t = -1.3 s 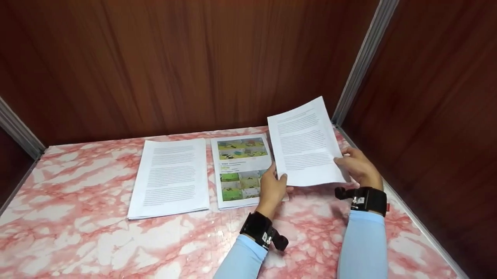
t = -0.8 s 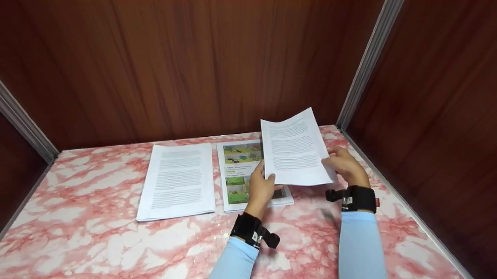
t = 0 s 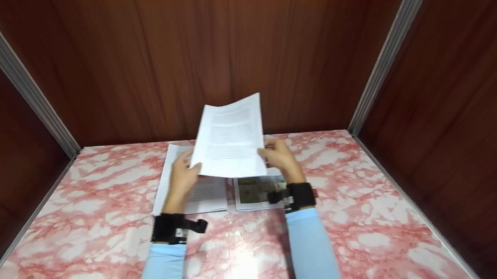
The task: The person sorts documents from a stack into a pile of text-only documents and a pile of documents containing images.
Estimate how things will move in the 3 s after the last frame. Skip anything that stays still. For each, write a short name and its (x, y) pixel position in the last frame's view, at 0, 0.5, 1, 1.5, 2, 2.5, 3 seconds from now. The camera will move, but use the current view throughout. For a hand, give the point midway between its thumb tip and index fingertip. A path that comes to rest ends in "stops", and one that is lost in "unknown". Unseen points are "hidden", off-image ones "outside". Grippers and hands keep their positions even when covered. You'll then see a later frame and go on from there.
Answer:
text-only printed sheet: (231, 139) (199, 152) (190, 162) (192, 175) stops
left hand: (203, 153) (170, 163) (162, 175) (165, 188) (165, 193) (162, 196) (163, 198)
right hand: (263, 148) (233, 160) (224, 168) (225, 179) (227, 183) stops

